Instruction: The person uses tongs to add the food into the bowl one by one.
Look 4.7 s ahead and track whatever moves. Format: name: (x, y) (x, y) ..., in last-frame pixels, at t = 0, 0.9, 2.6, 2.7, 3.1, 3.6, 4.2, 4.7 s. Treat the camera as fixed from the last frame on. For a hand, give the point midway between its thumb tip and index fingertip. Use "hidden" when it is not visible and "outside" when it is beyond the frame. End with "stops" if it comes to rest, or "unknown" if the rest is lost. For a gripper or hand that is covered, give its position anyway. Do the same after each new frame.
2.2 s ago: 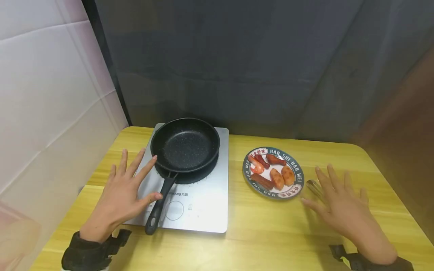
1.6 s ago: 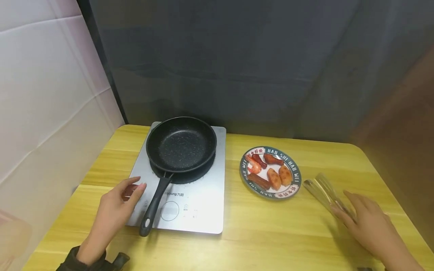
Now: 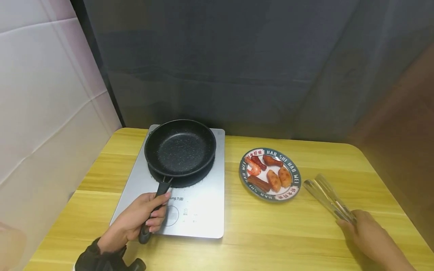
metal tongs: (330, 200) (315, 192) (281, 187) (281, 187) (279, 185) (265, 170) (227, 156) hidden
brown pork rib: (259, 184) (259, 184) (258, 182) (258, 182) (257, 179) (240, 162) (204, 151) hidden
right hand: (351, 218) (333, 209) (298, 198) (298, 198) (298, 196) (285, 182) (253, 167) unknown

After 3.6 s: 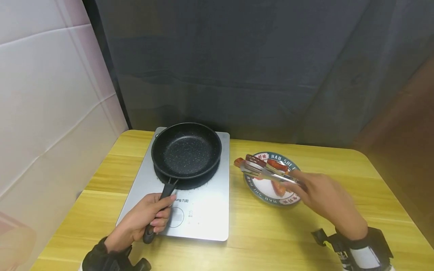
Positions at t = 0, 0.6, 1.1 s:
metal tongs: (273, 172) (237, 159) hidden
brown pork rib: (245, 165) (210, 153) hidden
right hand: (290, 185) (259, 170) unknown

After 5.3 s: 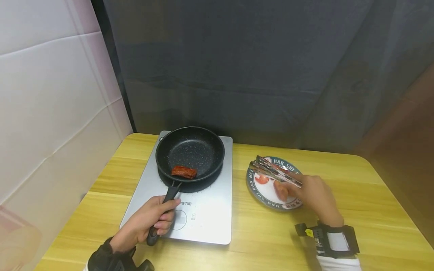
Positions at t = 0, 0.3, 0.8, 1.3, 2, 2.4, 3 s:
orange shrimp: (262, 178) (262, 178) (263, 178) (262, 178) (260, 174) (253, 168) hidden

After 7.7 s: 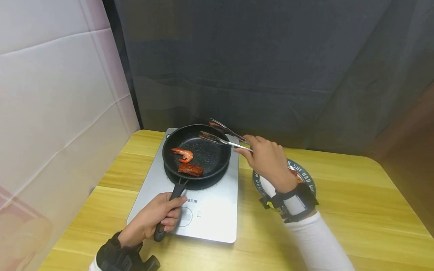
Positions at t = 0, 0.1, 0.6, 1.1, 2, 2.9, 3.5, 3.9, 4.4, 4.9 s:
metal tongs: hidden (235, 139) (254, 143) (271, 152) (283, 170) (287, 178) (289, 180) (290, 178) (293, 174) (277, 167)
dark red crayfish: hidden hidden hidden (275, 172) (275, 172) (275, 172) (275, 173) (275, 170) (274, 165) (255, 156)

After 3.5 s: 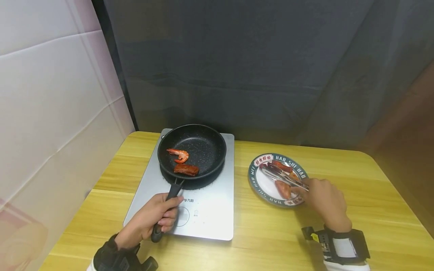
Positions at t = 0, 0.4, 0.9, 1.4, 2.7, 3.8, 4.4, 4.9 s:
metal tongs: (284, 176) (285, 174) (288, 171) (272, 164) (222, 156) (220, 158) stops
dark red crayfish: (270, 170) (270, 168) (269, 163) (249, 154) (201, 154) (199, 163) (198, 163) (195, 161)
right hand: (300, 187) (303, 186) (302, 183) (290, 174) (242, 165) (236, 162) (233, 162) (232, 162)

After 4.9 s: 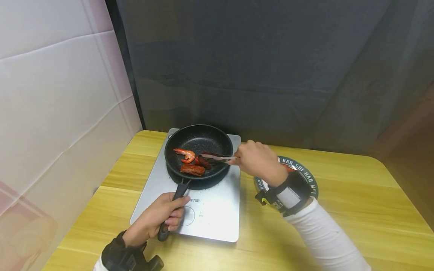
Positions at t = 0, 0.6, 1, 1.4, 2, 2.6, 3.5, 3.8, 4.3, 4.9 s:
metal tongs: (224, 159) (240, 148) (269, 150) (288, 162) (302, 170) (307, 174) (303, 174) (302, 174) (298, 171) (280, 163)
brown chicken drumstick: hidden hidden hidden (287, 169) (287, 169) (287, 169) (287, 169) (288, 168) (285, 166) (267, 158)
right hand: (238, 163) (258, 158) (285, 160) (304, 171) (317, 180) (324, 186) (318, 186) (318, 184) (317, 179) (302, 172)

